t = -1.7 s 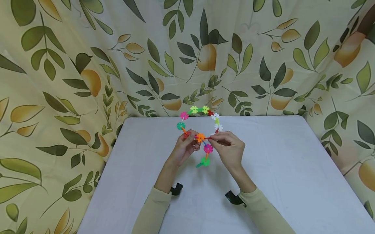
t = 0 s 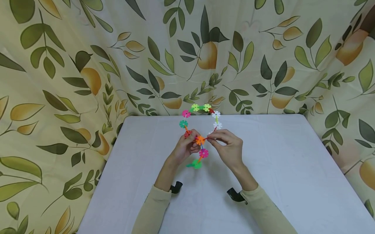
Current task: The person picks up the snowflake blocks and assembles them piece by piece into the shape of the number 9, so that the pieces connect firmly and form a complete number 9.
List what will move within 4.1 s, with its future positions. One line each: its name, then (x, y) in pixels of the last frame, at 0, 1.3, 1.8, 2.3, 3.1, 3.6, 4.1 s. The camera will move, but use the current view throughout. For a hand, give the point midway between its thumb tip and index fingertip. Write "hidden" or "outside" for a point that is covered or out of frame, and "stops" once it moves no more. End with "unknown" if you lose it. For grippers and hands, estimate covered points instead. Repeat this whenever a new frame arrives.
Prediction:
multicolored snowflake block assembly: (200, 140) (197, 138) (193, 135) (189, 134) (187, 134) (185, 134) (182, 129)
left hand: (204, 136) (204, 132) (201, 132) (195, 129) (194, 129) (193, 128) (188, 124)
right hand: (215, 138) (217, 137) (219, 133) (207, 140) (206, 145) (210, 147) (208, 151)

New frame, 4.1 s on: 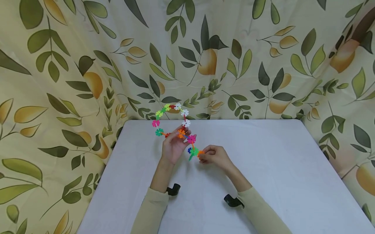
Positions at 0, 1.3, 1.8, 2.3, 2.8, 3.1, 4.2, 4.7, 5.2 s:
orange snowflake block: (201, 154) (190, 157) (193, 155) (196, 153) (199, 152) (200, 152) (199, 150) (201, 148) (203, 147)
right hand: (207, 155) (196, 158) (199, 157) (201, 155) (203, 153) (204, 153) (206, 152) (208, 149) (209, 148)

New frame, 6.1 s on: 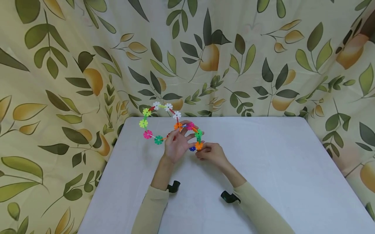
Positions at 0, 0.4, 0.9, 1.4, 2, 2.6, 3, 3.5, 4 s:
orange snowflake block: (199, 146) (199, 146) (199, 146) (197, 144) (195, 140) (194, 139) (196, 139) stops
dark blue snowflake block: (192, 149) (192, 149) (195, 150) (198, 149) (197, 151) (196, 148) (197, 146) stops
left hand: (192, 127) (192, 126) (192, 125) (189, 123) (184, 122) (183, 122) (185, 122) (187, 123) (189, 124)

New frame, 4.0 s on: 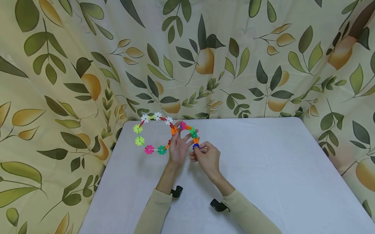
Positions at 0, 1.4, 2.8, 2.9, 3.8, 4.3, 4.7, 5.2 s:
multicolored snowflake block assembly: (175, 131) (178, 133) (184, 133) (187, 134) (202, 147) (204, 151) (208, 147) (209, 140)
orange snowflake block: (196, 140) (199, 140) (201, 152) (202, 155) (203, 176) (199, 179) (199, 174) (197, 165)
dark blue snowflake block: (196, 146) (199, 145) (197, 157) (197, 159) (196, 176) (193, 178) (194, 171) (192, 162)
left hand: (186, 126) (191, 130) (197, 131) (199, 133) (214, 149) (217, 153) (210, 145) (198, 135)
right hand: (201, 148) (204, 146) (220, 137) (222, 135) (222, 125) (223, 128) (227, 126) (230, 122)

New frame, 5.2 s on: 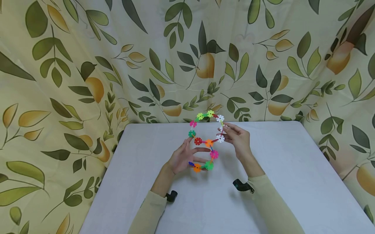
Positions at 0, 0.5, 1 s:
orange snowflake block: (197, 168) (196, 162) (196, 158)
dark blue snowflake block: (192, 164) (192, 159) (191, 154)

